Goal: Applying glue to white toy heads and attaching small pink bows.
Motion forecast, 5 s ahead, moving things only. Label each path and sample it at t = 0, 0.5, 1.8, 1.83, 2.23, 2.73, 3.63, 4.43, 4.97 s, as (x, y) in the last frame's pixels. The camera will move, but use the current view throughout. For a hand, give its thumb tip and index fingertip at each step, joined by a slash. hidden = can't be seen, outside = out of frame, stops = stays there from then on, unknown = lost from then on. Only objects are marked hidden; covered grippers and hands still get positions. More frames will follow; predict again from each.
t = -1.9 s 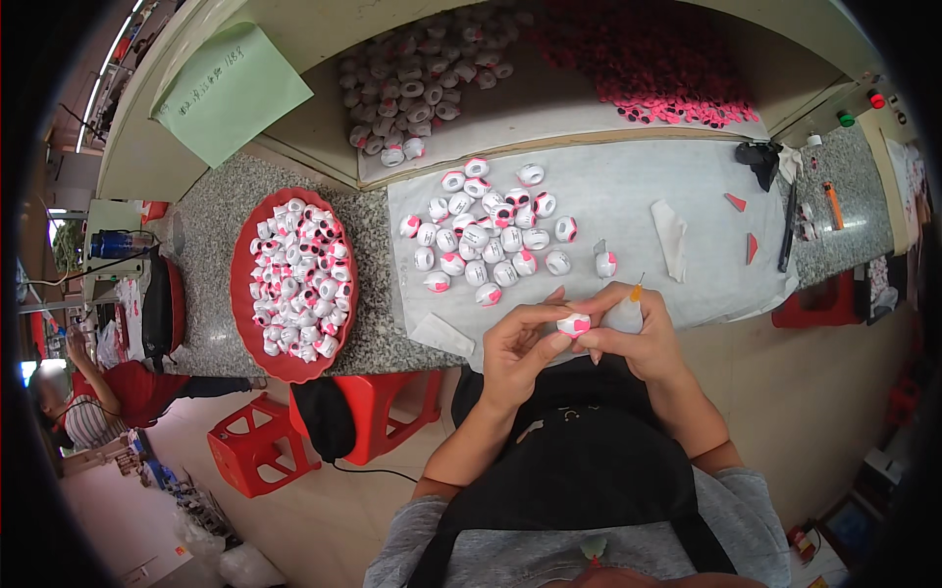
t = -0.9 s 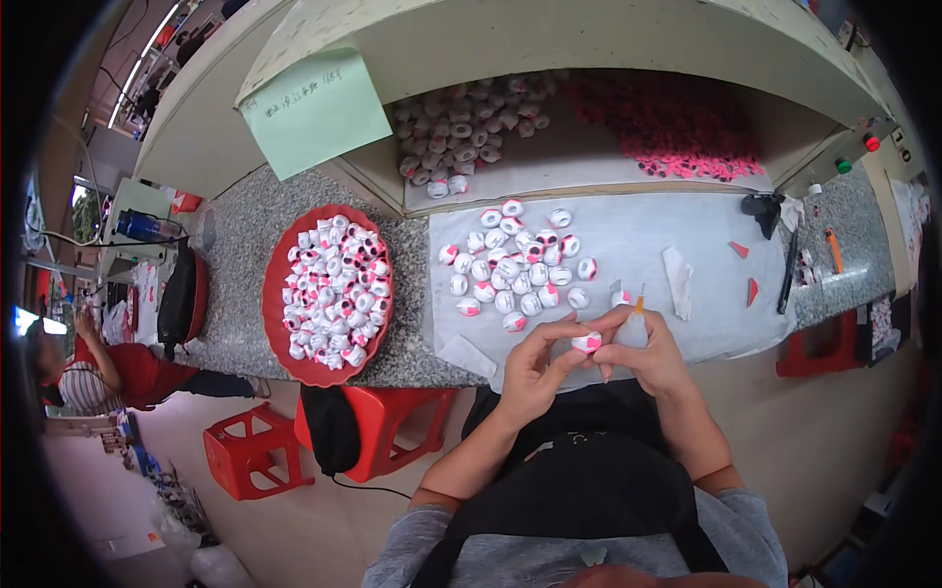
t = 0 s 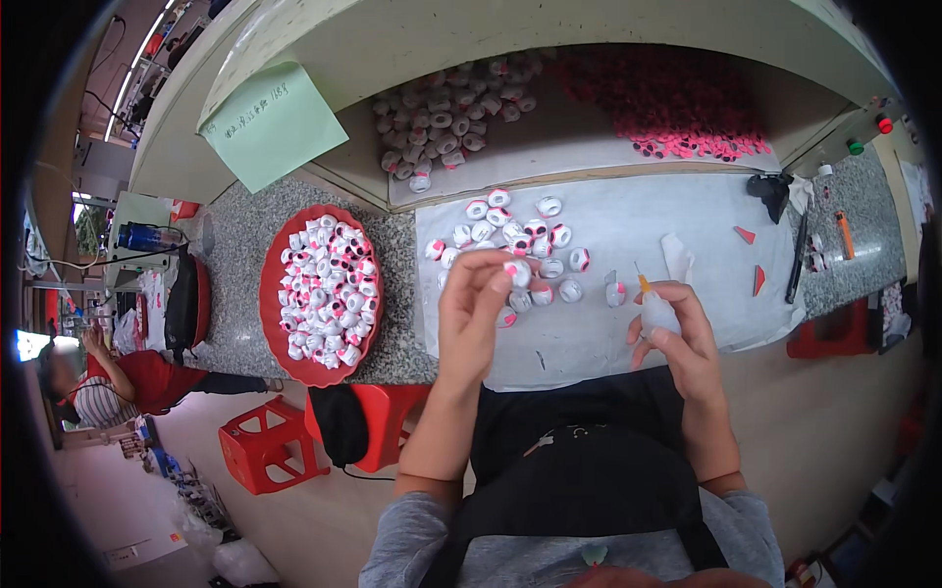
glue bottle with orange nozzle: (658, 315) (678, 328) (640, 393) (640, 392) (635, 395) (650, 307) (654, 185) (674, 265) (669, 327)
white and pink toy head: (517, 273) (563, 329) hidden hidden (569, 334) (570, 337) (505, 307) (560, 302) (567, 317)
small pink bow: hidden hidden hidden hidden hidden hidden hidden (616, 276) (619, 330)
left hand: (504, 275)/(509, 255) (568, 348)/(563, 318) unknown
right hand: (654, 332)/(652, 296) (671, 340)/(689, 311) (609, 411)/(651, 381) stops

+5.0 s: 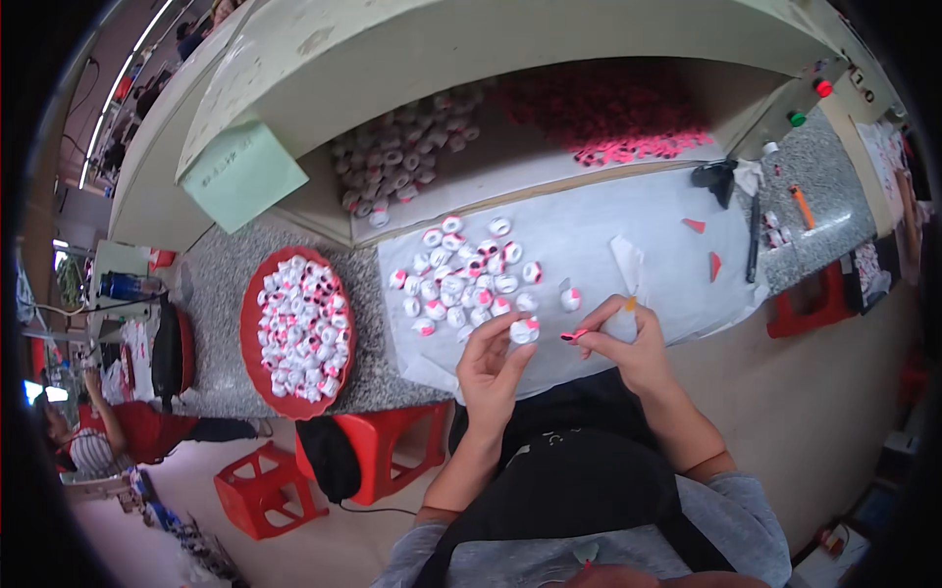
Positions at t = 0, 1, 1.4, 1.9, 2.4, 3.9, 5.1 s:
glue bottle with orange nozzle: (621, 325) (583, 341) (581, 352) (580, 347) (579, 344) (566, 341) (589, 387)
white and pink toy head: (524, 331) (530, 344) (542, 361) (542, 354) (542, 355) (524, 318) (524, 318)
white and pink toy head: hidden hidden hidden hidden hidden (439, 158) (515, 346)
small pink bow: (573, 335) (536, 350) (548, 362) (547, 354) (547, 357) hidden hidden
left hand: (528, 347)/(508, 316) (528, 362)/(521, 336) (535, 376)/(529, 353) (535, 370)/(530, 342) (537, 373)/(530, 344) (438, 158)/(442, 144) (521, 364)/(506, 329)
right hand: (583, 339)/(581, 328) (547, 360)/(550, 327) (545, 373)/(542, 346) (547, 365)/(537, 339) (548, 365)/(539, 339) (545, 357)/(535, 334) (564, 410)/(594, 370)

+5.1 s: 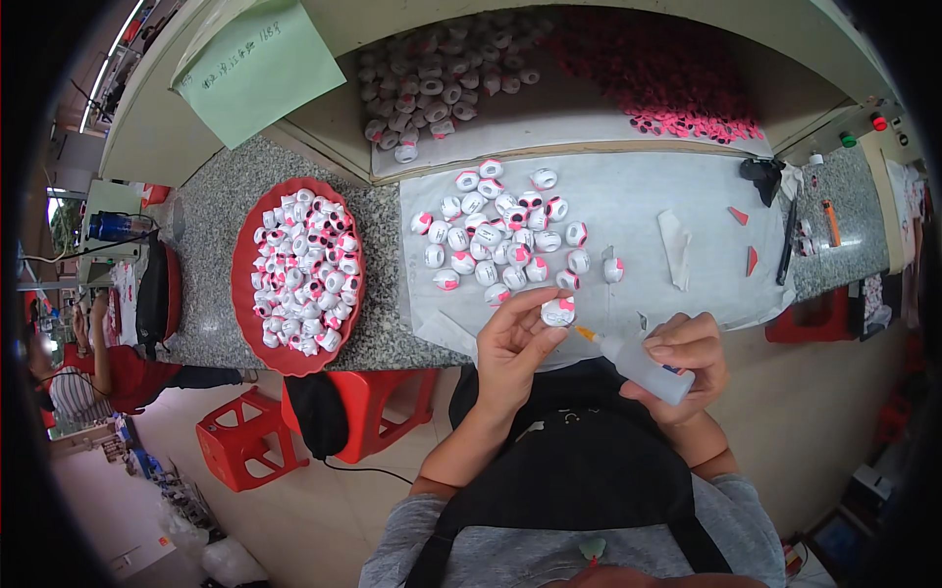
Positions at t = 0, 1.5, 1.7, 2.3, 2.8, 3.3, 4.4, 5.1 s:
glue bottle with orange nozzle: (645, 369) (640, 374) (642, 373) (661, 147) (642, 132) (668, 316) (634, 331) (634, 327)
white and pink toy head: (558, 312) (570, 318) (567, 314) (514, 295) (529, 295) (561, 305) (588, 336) (586, 326)
left hand: (562, 332)/(550, 291) (572, 341)/(569, 300) (573, 336)/(569, 297) (523, 315)/(507, 275) (537, 316)/(522, 274) (568, 327)/(555, 284) (576, 349)/(580, 322) (575, 345)/(577, 312)
right hand: (611, 391)/(656, 352) (605, 396)/(649, 361) (607, 395)/(651, 358) (645, 161)/(644, 136) (627, 142)/(629, 127) (619, 332)/(627, 320) (588, 352)/(591, 320) (592, 342)/(591, 314)

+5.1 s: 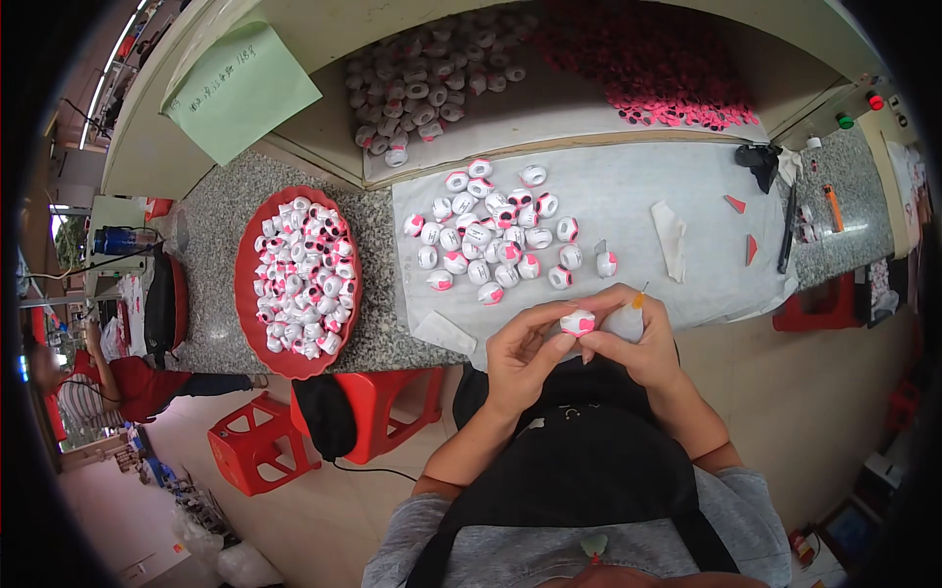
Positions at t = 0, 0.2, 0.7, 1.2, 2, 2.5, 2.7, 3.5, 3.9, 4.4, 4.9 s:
glue bottle with orange nozzle: (624, 322) (624, 319) (624, 318) (625, 320) (688, 284) (673, 301) (726, 258) (743, 204) (743, 218) stops
white and pink toy head: (578, 322) (580, 320) (578, 319) (574, 320) (569, 311) (570, 315) (575, 317) (559, 304) (491, 243) hidden hidden
small pink bow: (584, 323) (587, 322) (586, 321) (580, 322) (575, 312) (579, 313) (583, 316) (562, 305) hidden hidden hidden
folded white tissue: (670, 238) (670, 238) (670, 238) (670, 238) (644, 277) (628, 287) (638, 237) stops
red bowl of toy heads: (299, 282) (299, 282) (299, 282) (299, 282) (299, 282) (299, 282) (299, 282) (299, 282) (299, 282) (299, 282) (313, 267)
left hand: (568, 341)/(569, 308) (569, 339)/(569, 307) (569, 338)/(569, 306) (566, 335)/(567, 307) (565, 328)/(560, 300) (578, 331)/(562, 311) (576, 330)/(567, 312) (562, 321)/(555, 289) (492, 254)/(480, 230) (366, 347)/(306, 341) (288, 357)/(279, 326)
right hand: (584, 338)/(583, 310) (586, 333)/(581, 308) (586, 330)/(581, 301) (585, 340)/(581, 309) (655, 275)/(658, 263) (635, 297)/(641, 287) (712, 255)/(721, 232) (730, 213)/(737, 185) (688, 277)/(705, 236) (549, 247)/(551, 197) (519, 218)/(511, 172)

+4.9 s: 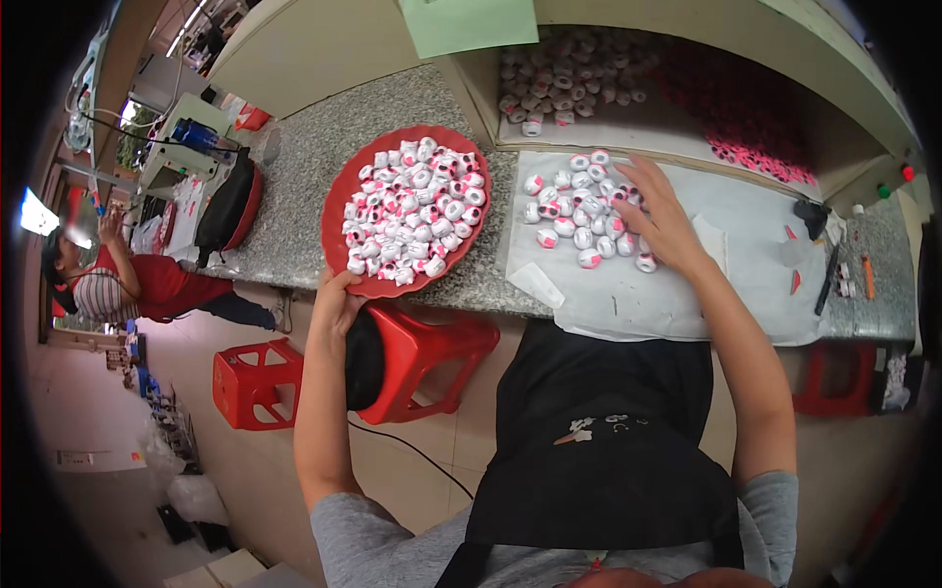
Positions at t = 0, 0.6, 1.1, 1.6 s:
red bowl of toy heads: (406, 210) (492, 397) (582, 352) (604, 358)
left hand: (359, 279)/(357, 250) (430, 450)/(421, 408) (510, 369)/(516, 328) (536, 322)/(537, 308)
right hand: (625, 206)/(625, 168) (606, 178)/(595, 156) (612, 179)/(602, 159) (605, 183)/(594, 160)

